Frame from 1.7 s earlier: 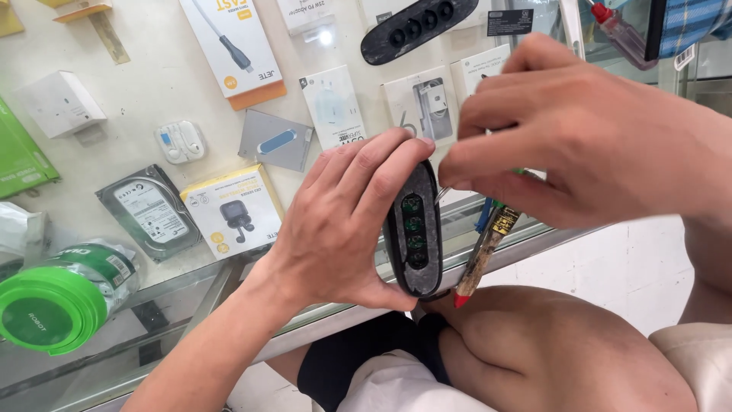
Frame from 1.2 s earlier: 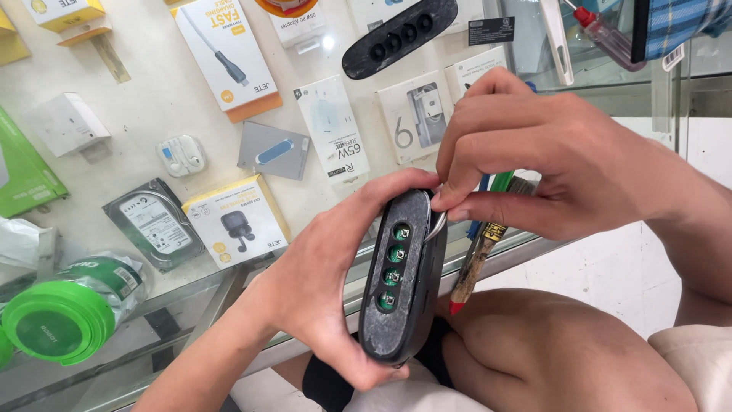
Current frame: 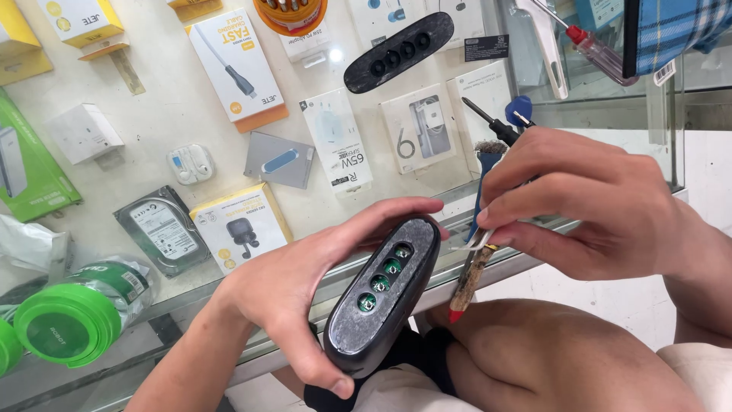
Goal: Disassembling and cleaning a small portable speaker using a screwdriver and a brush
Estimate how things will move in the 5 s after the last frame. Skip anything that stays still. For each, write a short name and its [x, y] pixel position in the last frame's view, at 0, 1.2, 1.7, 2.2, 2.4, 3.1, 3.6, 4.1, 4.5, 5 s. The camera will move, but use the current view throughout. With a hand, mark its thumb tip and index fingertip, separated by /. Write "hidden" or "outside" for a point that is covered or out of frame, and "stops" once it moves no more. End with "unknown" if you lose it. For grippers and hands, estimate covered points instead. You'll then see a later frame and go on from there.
black portable speaker with wrist strap: [383, 292] [402, 187] [398, 187] [381, 172] [382, 174] [404, 188] [403, 188] [405, 189] [401, 193] [406, 201]
curved metal tweezers: [478, 240] hidden hidden hidden [617, 63] [582, 79] stops
red and yellow screwdriver: hidden [560, 154] [560, 154] [560, 154] [560, 154] [560, 154] [560, 154] [560, 154] [572, 149] [588, 131]
left hand: [342, 389]/[436, 206] [360, 253]/[394, 145] [411, 232]/[383, 150] [387, 217]/[362, 135] [389, 219]/[365, 137] [422, 248]/[370, 152] [409, 231]/[381, 162] [403, 223]/[375, 174] [405, 222]/[373, 174] [422, 247]/[385, 177]

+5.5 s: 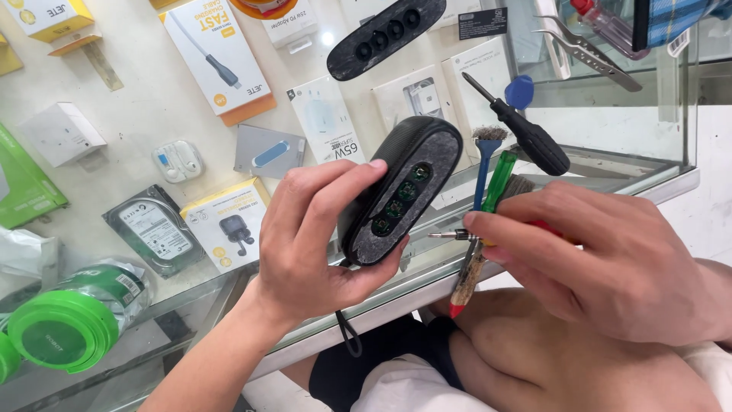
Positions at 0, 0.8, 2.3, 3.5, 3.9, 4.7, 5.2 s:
red and yellow screwdriver: [509, 237] [480, 229] [425, 247] [373, 279] [412, 309] [426, 300] [389, 287]
left hand: [399, 224]/[372, 166] [386, 213]/[390, 155] [370, 214]/[372, 161] [383, 217]/[360, 168] [379, 217]/[363, 170] stops
right hand: [504, 253]/[478, 226] [457, 237]/[461, 234] [446, 234]/[456, 234] [432, 232]/[450, 253] [436, 242]/[452, 247] [439, 238]/[460, 247] [439, 235]/[451, 252]

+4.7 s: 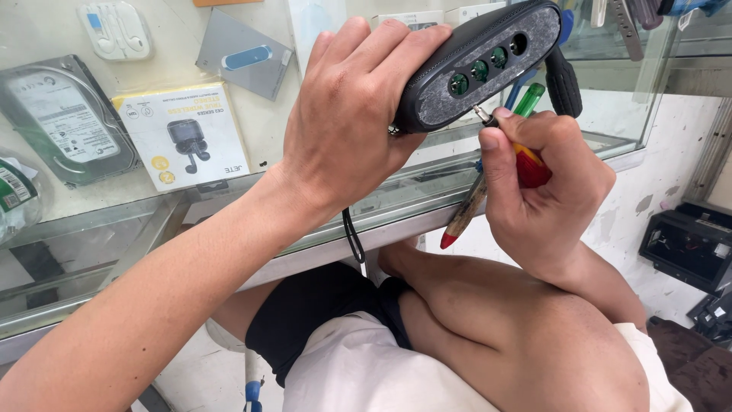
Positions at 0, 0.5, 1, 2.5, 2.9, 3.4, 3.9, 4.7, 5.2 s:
black portable speaker with wrist strap: [480, 66] [482, 67] [478, 65] [474, 62] [473, 64] [471, 65] [473, 66] [495, 81] [449, 54]
red and yellow screwdriver: [524, 158] [505, 126] [527, 158] [521, 150] [519, 154] [515, 152] [516, 152] [598, 161] [463, 206]
left hand: [425, 111]/[443, 34] [436, 101]/[445, 32] [423, 118]/[439, 29] [436, 105]/[442, 18] [435, 103]/[446, 21] [435, 101]/[447, 21] [433, 103]/[451, 22] [461, 121]/[481, 32] [407, 85]/[400, 22]
right hand: [494, 131]/[511, 145] [513, 115]/[513, 141] [497, 123]/[506, 146] [488, 127]/[495, 134] [482, 127]/[491, 140] [478, 128]/[494, 145] [481, 127]/[496, 146] [594, 157]/[577, 143] [442, 207]/[449, 190]

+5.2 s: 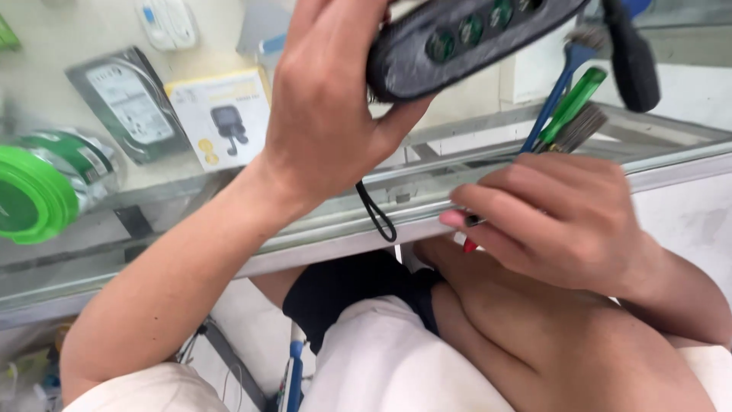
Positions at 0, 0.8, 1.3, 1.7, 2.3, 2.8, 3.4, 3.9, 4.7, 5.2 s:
black portable speaker with wrist strap: [469, 40] [461, 19] stops
red and yellow screwdriver: [476, 220] [596, 275] [609, 318] [618, 303] [624, 302] [632, 293] [654, 300] [679, 288] [641, 317] [674, 321]
left hand: [422, 76]/[408, 4] [399, 248]/[395, 245] [395, 221]/[389, 212] [396, 219]/[391, 209] [396, 213]/[389, 201] [396, 205]/[388, 192] [399, 205]/[389, 190] [412, 265]/[415, 269] [469, 287]/[457, 283] [476, 294]/[462, 288]
right hand: [450, 220]/[463, 199] [536, 259]/[551, 236] [528, 283]/[543, 259] [533, 275]/[549, 253] [534, 276]/[550, 254] [539, 270]/[556, 250] [541, 274]/[553, 252] [570, 275]/[537, 248] [538, 298]/[521, 275] [554, 298]/[535, 277]

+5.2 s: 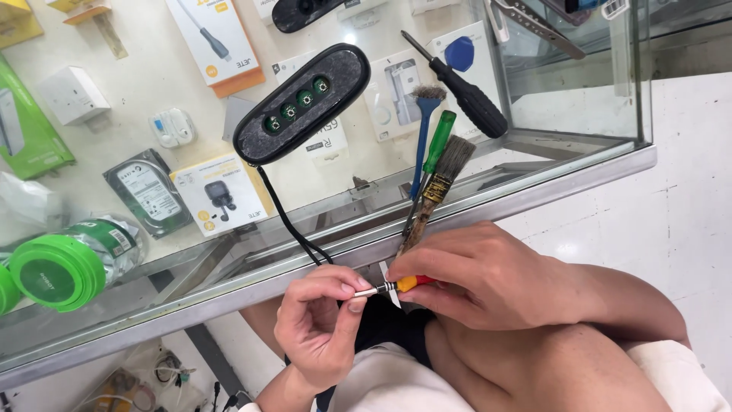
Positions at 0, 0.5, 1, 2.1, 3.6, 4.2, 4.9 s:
black portable speaker with wrist strap: [302, 104] [302, 104] [302, 104] [302, 104] [349, 172] [351, 205] [342, 210]
red and yellow screwdriver: [409, 283] [420, 273] [410, 276] [499, 159] [563, 97] stops
left hand: [354, 299]/[345, 296] [360, 294]/[352, 293] [351, 289]/[348, 289] [327, 270]/[256, 217] [339, 219]/[321, 158] [330, 247]/[319, 188] [338, 248]/[313, 130]
right hand: [405, 293]/[392, 278] [408, 293]/[395, 269] [400, 293]/[388, 272] [473, 159]/[476, 143] [383, 212]/[405, 137] [394, 241]/[405, 162] [379, 263]/[386, 142]

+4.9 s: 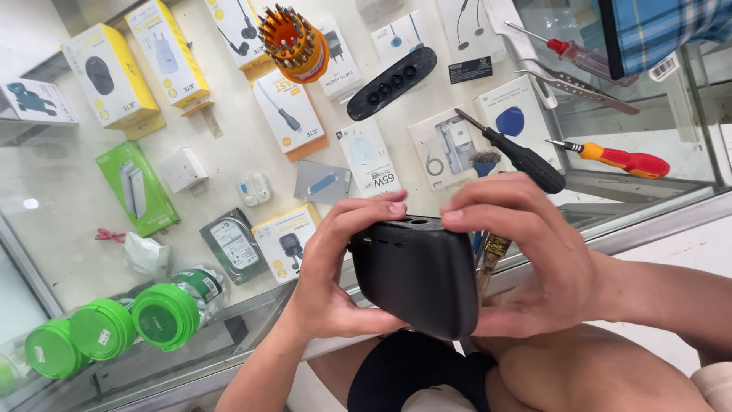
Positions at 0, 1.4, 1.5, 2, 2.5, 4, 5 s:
black portable speaker with wrist strap: [414, 272] [396, 249] [395, 248] [397, 249] [397, 250] [403, 255] [385, 267]
left hand: [416, 309]/[393, 213] [398, 296]/[397, 284] [397, 292]/[398, 300] [401, 296]/[405, 312] [400, 297]/[407, 316] [348, 297]/[308, 245] [388, 307]/[351, 224]
right hand: [454, 323]/[454, 221] [445, 307]/[436, 282] [451, 302]/[449, 296] [456, 309]/[455, 311] [455, 311]/[455, 317] [425, 312]/[400, 175] [408, 313]/[377, 213]

